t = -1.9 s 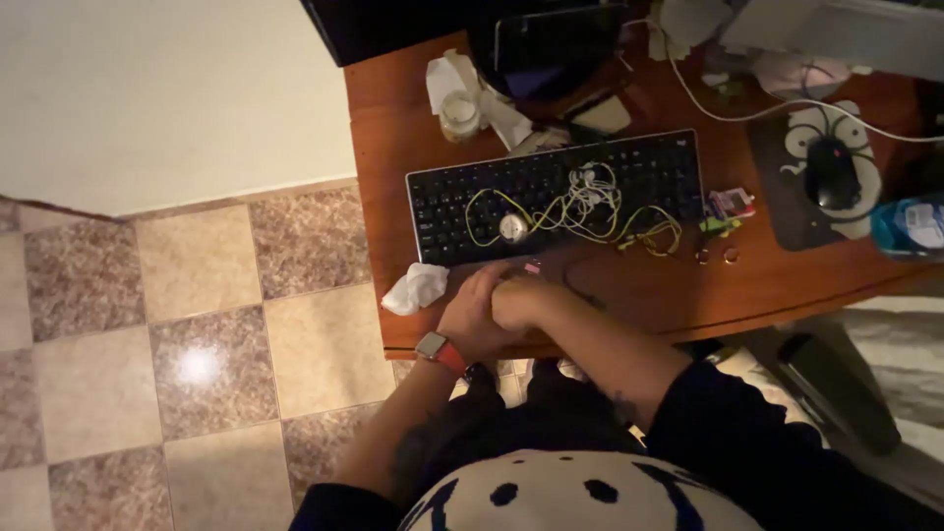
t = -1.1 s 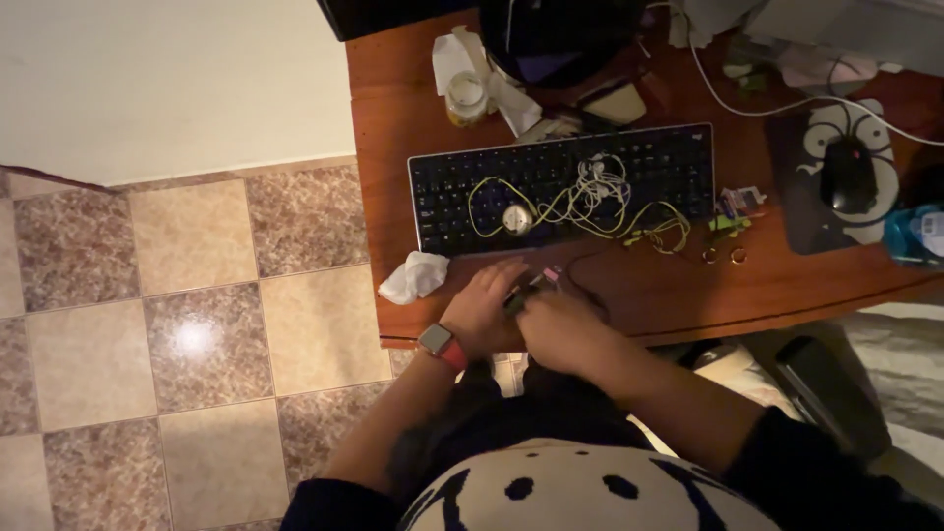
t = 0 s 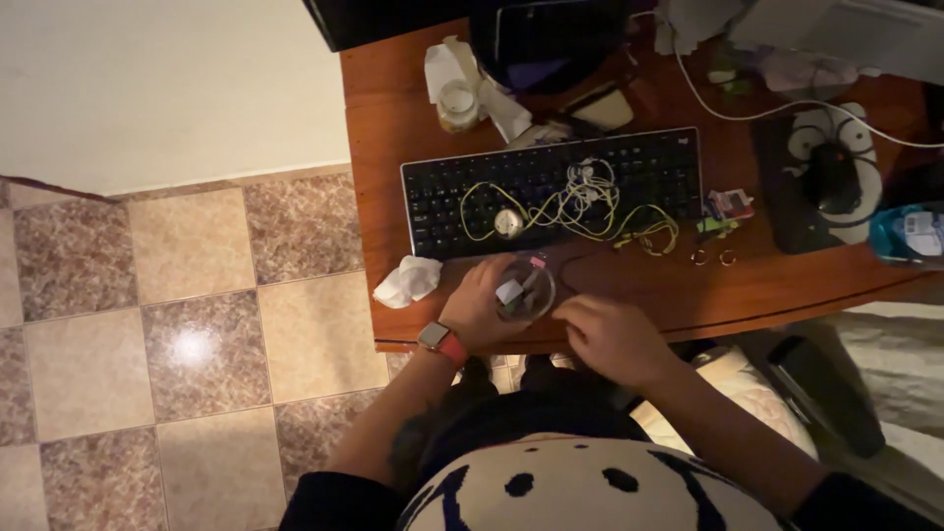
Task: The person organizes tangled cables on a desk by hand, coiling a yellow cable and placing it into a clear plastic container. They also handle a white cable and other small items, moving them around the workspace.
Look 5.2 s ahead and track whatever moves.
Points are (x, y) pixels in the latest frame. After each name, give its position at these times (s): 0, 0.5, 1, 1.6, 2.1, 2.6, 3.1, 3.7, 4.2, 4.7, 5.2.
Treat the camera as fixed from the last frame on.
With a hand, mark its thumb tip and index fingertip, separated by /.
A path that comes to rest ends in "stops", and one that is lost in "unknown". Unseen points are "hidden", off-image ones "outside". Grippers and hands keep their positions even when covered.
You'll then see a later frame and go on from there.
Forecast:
clear round plastic container: (524, 289) (522, 284) (529, 293) (543, 281) (549, 265) (537, 256) (534, 257) (523, 263) (492, 276) (491, 292) (505, 309)
left hand: (531, 326)/(516, 256) (535, 315)/(515, 252) (537, 333)/(533, 262) (546, 323)/(529, 255) (552, 295)/(528, 252) (537, 287)/(503, 237) (532, 299)/(498, 241) (527, 302)/(493, 251) (461, 255)/(475, 246) (440, 267)/(478, 256) (457, 263)/(493, 267)
right hand: (568, 329)/(556, 318) (544, 333)/(531, 318) (501, 281)/(505, 284) (531, 273)/(537, 270) (542, 248)/(528, 238) (517, 246)/(504, 214) (534, 231)/(516, 223) (504, 233)/(477, 241) (482, 292)/(478, 285) (542, 235)/(538, 232) (545, 291)/(542, 270)

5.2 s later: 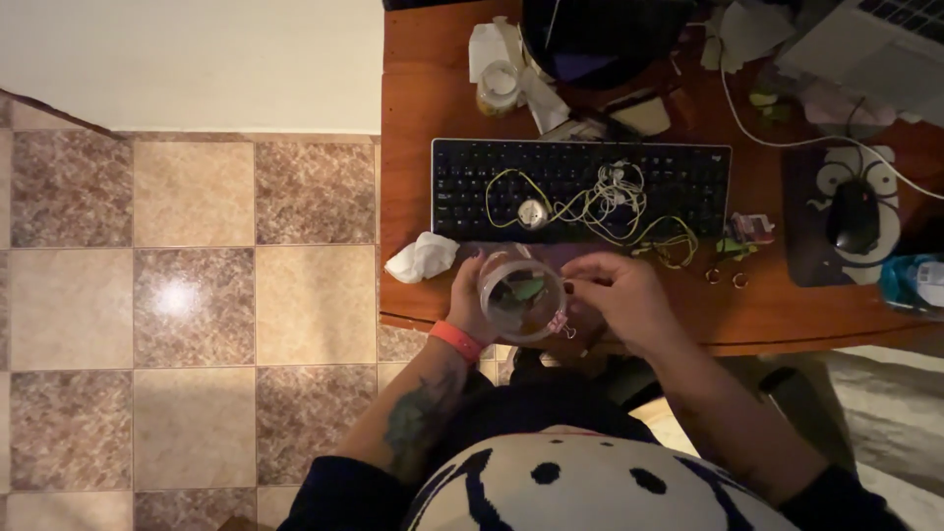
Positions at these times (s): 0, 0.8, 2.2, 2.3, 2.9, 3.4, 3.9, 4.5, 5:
clear round plastic container: (522, 298) (527, 291) (486, 287) (506, 305) (537, 305) (532, 294) (543, 298) (523, 280) (528, 278)
small clear plastic strip: hidden hidden (579, 273) (582, 272) (569, 279) (554, 291) (553, 288) hidden hidden
left hand: (481, 245)/(516, 255) (475, 249)/(519, 250) (511, 280)/(524, 266) (473, 264)/(526, 263) (496, 264)/(543, 260) (491, 261)/(527, 264) (506, 264)/(539, 267) (488, 263)/(484, 262) (503, 241)/(498, 231)
right hand: (567, 286)/(566, 265) (617, 292)/(613, 276) (604, 282)/(591, 272) (609, 282)/(594, 271) (600, 297)/(590, 291) (571, 300)/(592, 305) (570, 295)/(575, 268) (567, 264)/(567, 261) (694, 300)/(692, 280)

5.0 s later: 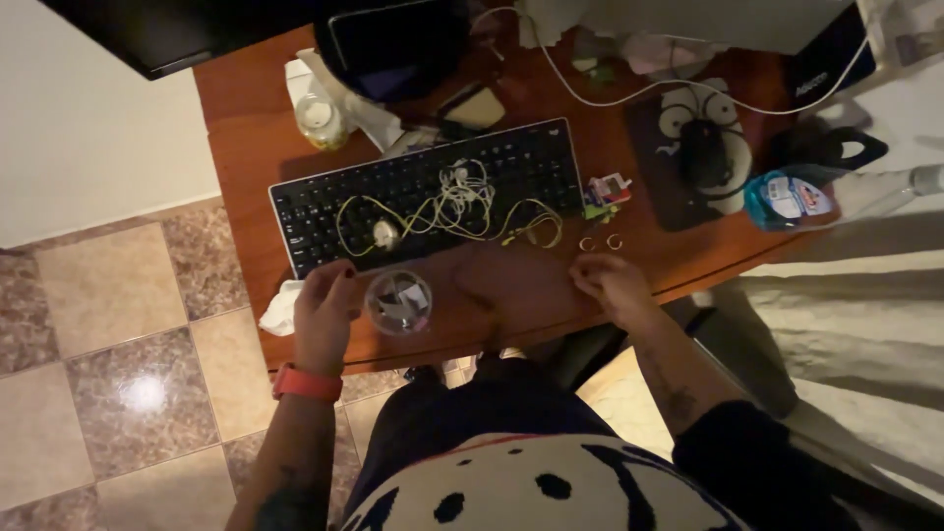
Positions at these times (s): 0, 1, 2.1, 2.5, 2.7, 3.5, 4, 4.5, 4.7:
clear round plastic container: (398, 301) (398, 301) (398, 301) (398, 301) (398, 301) (398, 301) (405, 304) (375, 306) (381, 307)
small green strip: (599, 211) (626, 131) (606, 138) stops
small red packet: (609, 190) (646, 140) hidden hidden hidden hidden (645, 193) stops
small white adapter: (596, 192) (617, 149) hidden hidden hidden hidden (424, 286) (418, 292) (416, 295)
left hand: (349, 274)/(348, 263) (341, 257)/(334, 249) (350, 258)/(338, 246) (324, 279)/(313, 265) (334, 285)/(324, 269) (408, 316)/(404, 284) (396, 298)/(392, 293) (352, 298)/(356, 284) (362, 311)/(369, 287)
right hand: (585, 272)/(580, 253) (642, 149)/(646, 137) (611, 171)/(608, 170) (607, 163)/(606, 166) (612, 163)/(605, 161) (617, 155)/(611, 155) (442, 288)/(422, 281) (394, 322)/(405, 308) (388, 308)/(399, 315)

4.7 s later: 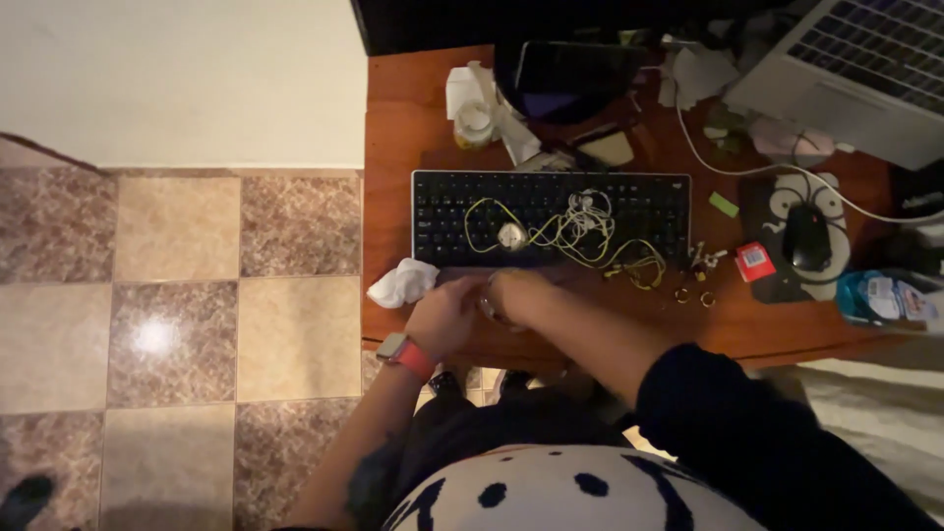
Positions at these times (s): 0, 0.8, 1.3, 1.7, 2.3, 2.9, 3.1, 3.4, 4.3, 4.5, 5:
clear round plastic container: (496, 301) (517, 297) stops
dark cable with round silver charger: (512, 236) (535, 215) (547, 150) (642, 92) (705, 113) (716, 140) (712, 136) (733, 112) (817, 127) (851, 85) (763, 104)
tangled white earphones: (587, 218) (600, 210) (630, 204) stops
left hand: (473, 301)/(482, 281) (529, 217)/(531, 207) (559, 110)/(557, 120) (550, 90)/(565, 88) (670, 62)/(683, 81) (718, 138)/(722, 138) (723, 124)/(707, 91) (710, 96)/(714, 76) (679, 83)/(650, 87) (623, 85)/(608, 94) (527, 135)/(509, 151)
right hand: (493, 305)/(501, 314) (619, 223)/(613, 209) (629, 207)/(630, 202) (775, 119)/(792, 110) (744, 170)/(748, 112) (819, 115)/(759, 100) (809, 113)/(746, 120) (823, 104)/(766, 111) outside outside outside

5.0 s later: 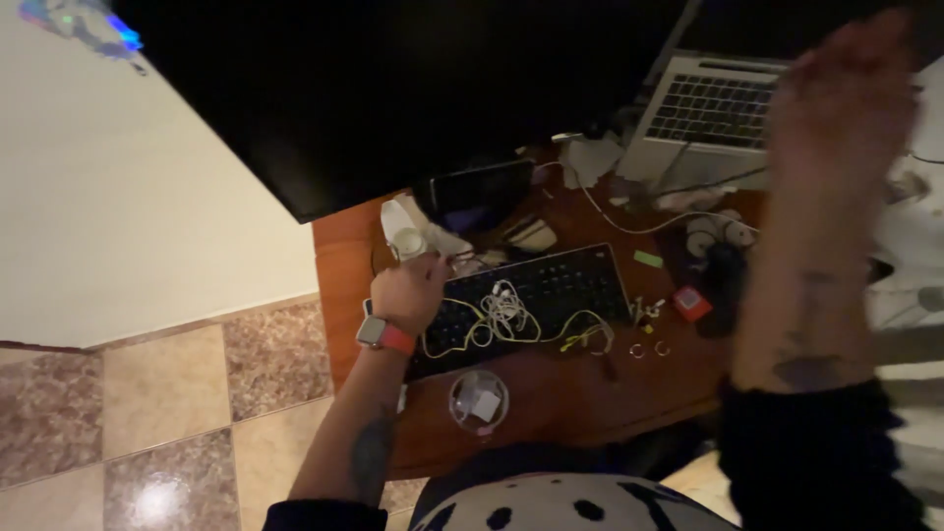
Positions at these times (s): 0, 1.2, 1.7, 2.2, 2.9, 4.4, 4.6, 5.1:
dark cable with round silver charger: (619, 207) (629, 202) (740, 212) (695, 206) (671, 228) (515, 278) (506, 271) (509, 251)
left hand: (444, 265)/(434, 279) (629, 185)/(616, 186) (545, 160)/(545, 163) (510, 184)/(521, 186) (554, 218)/(559, 236) (499, 246)/(515, 251) (512, 277)/(538, 264) (460, 294)/(487, 244)
right hand: (889, 41)/(874, 32) (634, 201)/(616, 205) outside (822, 241)/(815, 211) (758, 132)/(739, 141) (514, 314)/(523, 309) (512, 310)/(534, 302) (576, 254)/(577, 247)

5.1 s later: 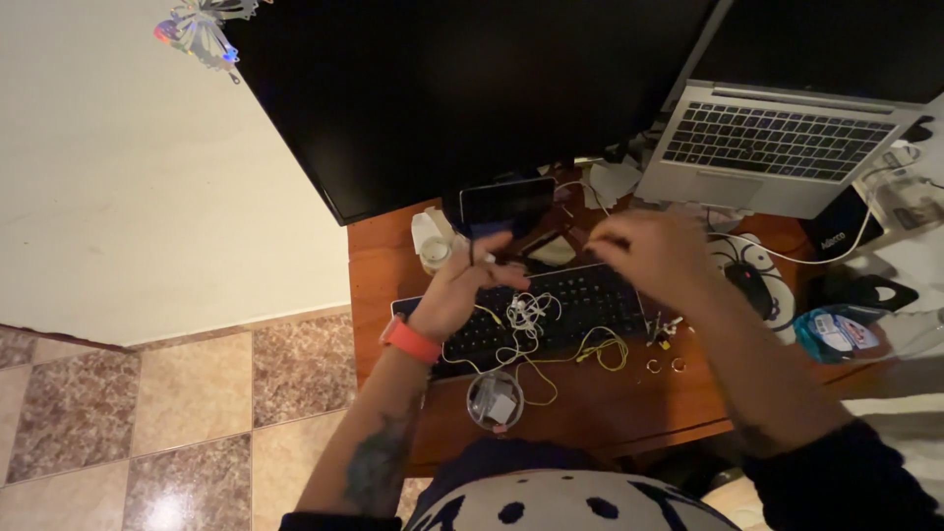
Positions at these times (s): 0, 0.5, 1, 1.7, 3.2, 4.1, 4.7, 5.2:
dark cable with round silver charger: (531, 243) (533, 238) (533, 250) (540, 231) (531, 274) (531, 245) (555, 226) (513, 227)
left hand: (485, 280)/(511, 236) (477, 224)/(515, 233) (506, 221)/(528, 222) (504, 236)/(514, 252) (510, 243)/(527, 249) (490, 202)/(510, 205) (542, 223)/(536, 246) (453, 190)/(477, 206)
right hand: (592, 249)/(594, 244) (588, 230)/(597, 231) (567, 281)/(566, 283) (599, 235)/(589, 229) (551, 307)/(543, 307) (556, 261)/(540, 258) (617, 205)/(609, 214) (557, 275)/(536, 260)

